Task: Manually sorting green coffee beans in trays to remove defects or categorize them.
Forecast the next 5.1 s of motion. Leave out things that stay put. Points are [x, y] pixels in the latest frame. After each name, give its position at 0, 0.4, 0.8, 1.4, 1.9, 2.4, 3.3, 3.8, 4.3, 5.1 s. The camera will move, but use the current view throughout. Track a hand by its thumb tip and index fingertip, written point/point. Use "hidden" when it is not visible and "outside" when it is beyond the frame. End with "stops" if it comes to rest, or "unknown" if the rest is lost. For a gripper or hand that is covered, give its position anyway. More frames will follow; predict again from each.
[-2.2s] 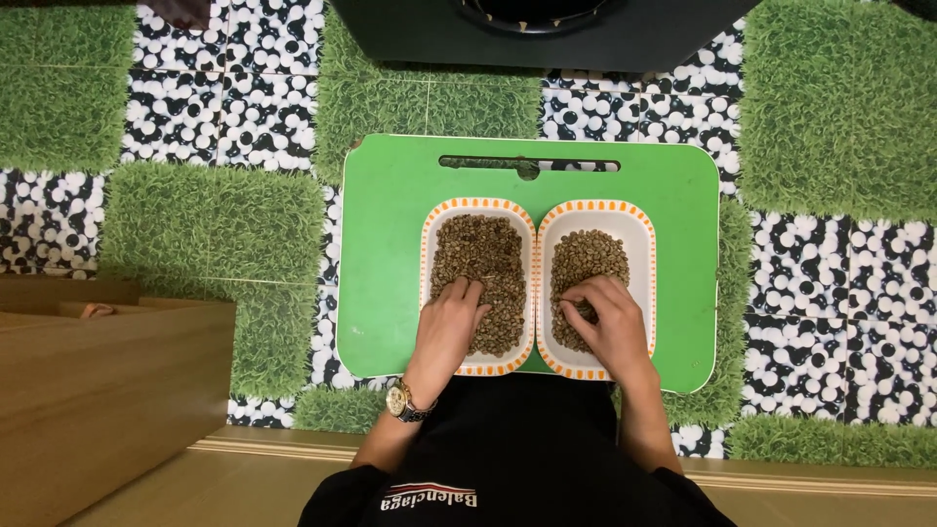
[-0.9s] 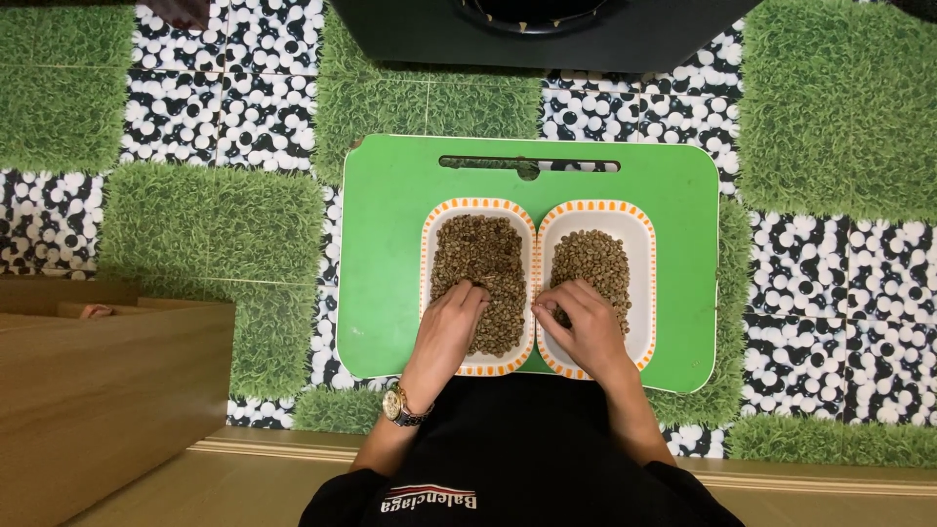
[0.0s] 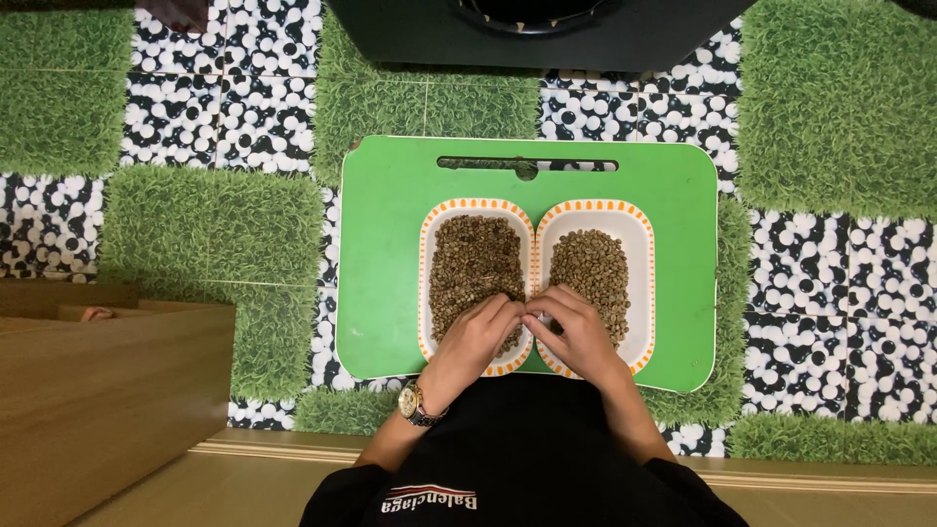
green coffee bean: [524, 312] [544, 311] [568, 304] hidden hidden hidden hidden hidden hidden hidden
green coffee bean: hidden hidden hidden hidden hidden [487, 300] [520, 315] [537, 311] [565, 302] hidden
left hand: [519, 315]/[522, 312] [532, 318]/[525, 319] [542, 315]/[556, 319] [496, 306]/[480, 291] [487, 300]/[483, 296] [485, 302]/[491, 300] [519, 322]/[519, 320] [523, 317]/[520, 320] [538, 315]/[541, 317] [503, 307]/[485, 294]
right hand: [525, 316]/[523, 313] [546, 313]/[548, 311] [574, 301]/[577, 299] [563, 301]/[568, 299] [548, 302]/[551, 300] [543, 303]/[547, 301] [522, 319]/[523, 318] [539, 311]/[539, 310] [565, 301]/[565, 301] [570, 297]/[570, 301]

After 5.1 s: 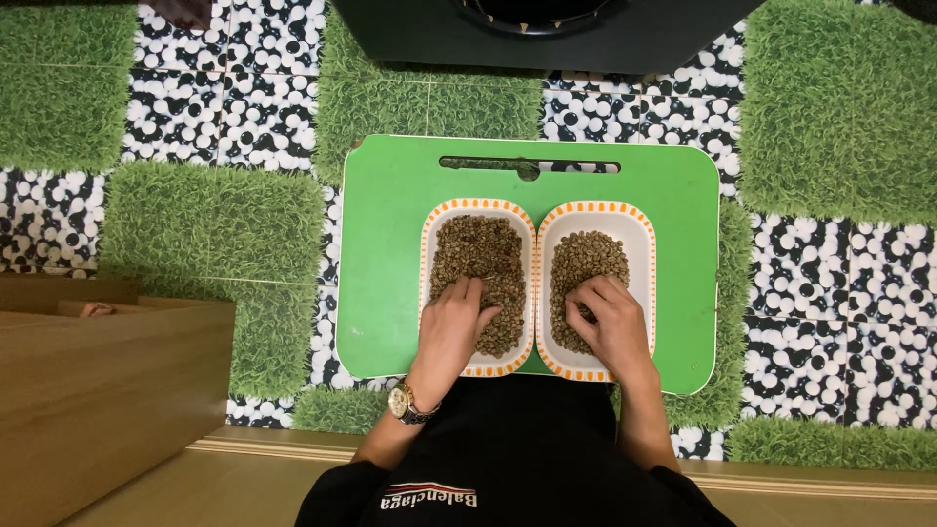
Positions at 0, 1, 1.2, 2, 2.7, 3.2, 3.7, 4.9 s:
green coffee bean: hidden hidden [501, 307] [513, 317] [559, 302] hidden hidden hidden
left hand: [500, 308]/[483, 295] [484, 304]/[485, 305] [495, 308]/[497, 307] [507, 317]/[504, 323] [476, 302]/[486, 296] [486, 307]/[496, 302] [510, 317]/[516, 311] [488, 297]/[488, 291]
right hand: [568, 298]/[568, 302] [543, 306]/[547, 306] [526, 310]/[527, 309] [516, 319]/[515, 319] [561, 301]/[562, 303] [565, 303]/[571, 304] [513, 315]/[521, 314] [559, 297]/[562, 304]

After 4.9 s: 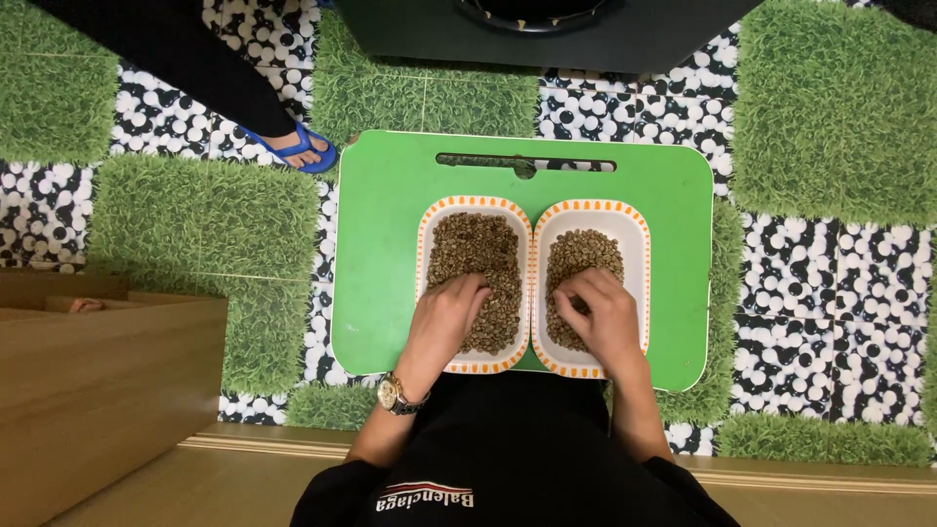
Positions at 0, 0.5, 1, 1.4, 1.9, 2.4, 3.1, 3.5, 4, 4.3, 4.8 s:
green coffee bean: hidden hidden hidden hidden hidden [498, 303] [509, 307] [532, 313] [575, 296] [577, 293] hidden
left hand: [486, 290]/[486, 283] [480, 280]/[479, 275] [479, 281]/[476, 281] [475, 280]/[474, 282] [497, 304]/[499, 299] [496, 302]/[497, 299] [504, 309]/[509, 306] [526, 315]/[531, 315] [547, 311]/[550, 314] [548, 306]/[549, 306] [486, 272]/[466, 254]
right hand: [557, 290]/[560, 298] [566, 291]/[568, 289] [559, 288]/[564, 288] [542, 292]/[546, 291] [504, 304]/[502, 299] [518, 299]/[516, 300] [513, 304]/[506, 305] [534, 314]/[530, 315] [577, 298]/[578, 295] stops

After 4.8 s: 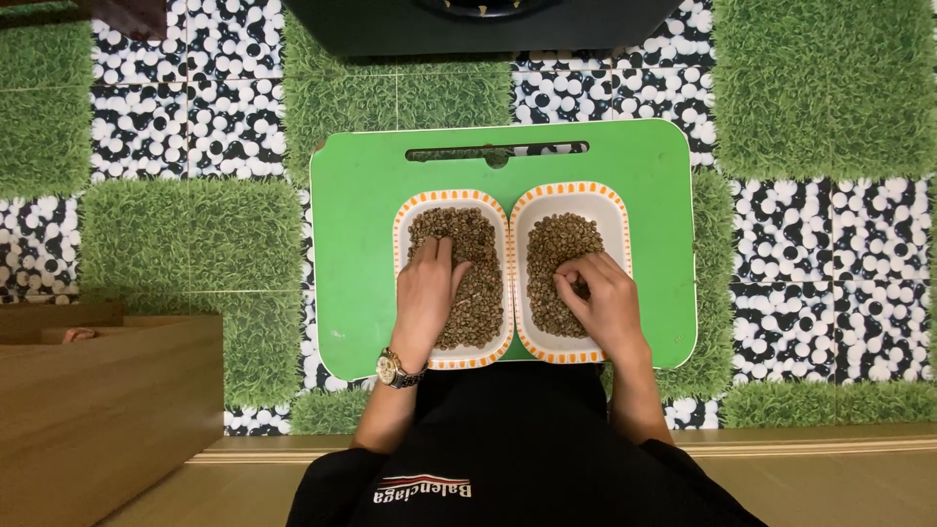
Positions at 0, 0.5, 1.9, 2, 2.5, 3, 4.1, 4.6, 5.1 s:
green coffee bean: hidden hidden [487, 274] [501, 283] [523, 288] [546, 283] hidden hidden hidden
green coffee bean: hidden hidden hidden hidden hidden hidden [487, 291] [451, 296] [448, 295]
left hand: [469, 263]/[448, 247] [456, 259]/[457, 258] [476, 275]/[485, 273] [493, 283]/[501, 279] [518, 293]/[525, 293] [521, 293]/[529, 292] [475, 302]/[486, 295] [439, 303]/[447, 302] [438, 305]/[444, 303]
right hand: [561, 275]/[563, 274] [549, 275]/[553, 274] [530, 279]/[532, 278] [525, 283]/[525, 281] [530, 287]/[526, 288] [549, 283]/[549, 281] [495, 292]/[494, 289] [461, 297]/[459, 292] [459, 292]/[457, 293]

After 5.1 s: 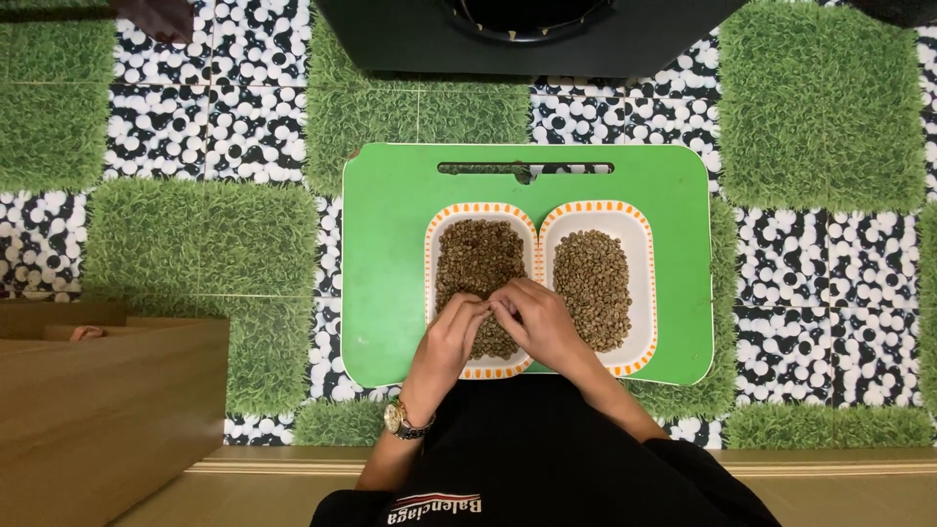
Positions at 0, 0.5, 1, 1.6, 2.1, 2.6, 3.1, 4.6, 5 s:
left hand: [483, 314]/[489, 311] [485, 308]/[490, 308] [492, 311]/[498, 307] [486, 299]/[492, 296] [483, 297]/[489, 297] [474, 299]/[479, 300] [470, 300]/[479, 301] [513, 281]/[498, 268] [469, 284]/[467, 273]
right hand: [498, 303]/[495, 304] [498, 301]/[499, 306] [505, 298]/[505, 303] [500, 297]/[497, 301] [499, 296]/[498, 299] [487, 305]/[489, 298] [490, 303]/[489, 300] [602, 273]/[607, 269] [581, 277]/[586, 272]

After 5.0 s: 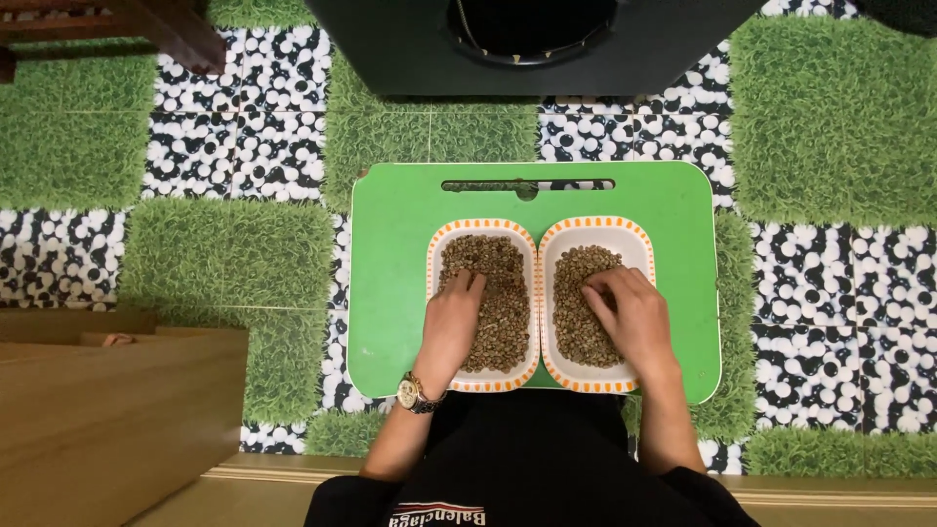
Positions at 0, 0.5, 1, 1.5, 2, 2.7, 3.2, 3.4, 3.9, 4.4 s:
green coffee bean: hidden [483, 297] [524, 306] [556, 303] [577, 302] hidden hidden hidden hidden hidden
left hand: [479, 296]/[477, 285] [482, 302]/[486, 300] [520, 313]/[532, 308] [550, 312]/[565, 300] [552, 318]/[575, 299] [552, 312]/[592, 287] [515, 288]/[504, 279] [486, 296]/[468, 284] [468, 297]/[478, 284] [469, 293]/[473, 286]
right hand: [588, 290]/[593, 285] [552, 302]/[554, 296] [529, 311]/[529, 303] [553, 311]/[558, 309] [580, 312]/[582, 305] [610, 299]/[614, 299] [607, 299]/[610, 300] [590, 295]/[594, 295] [515, 293]/[515, 282] [495, 275]/[498, 267]

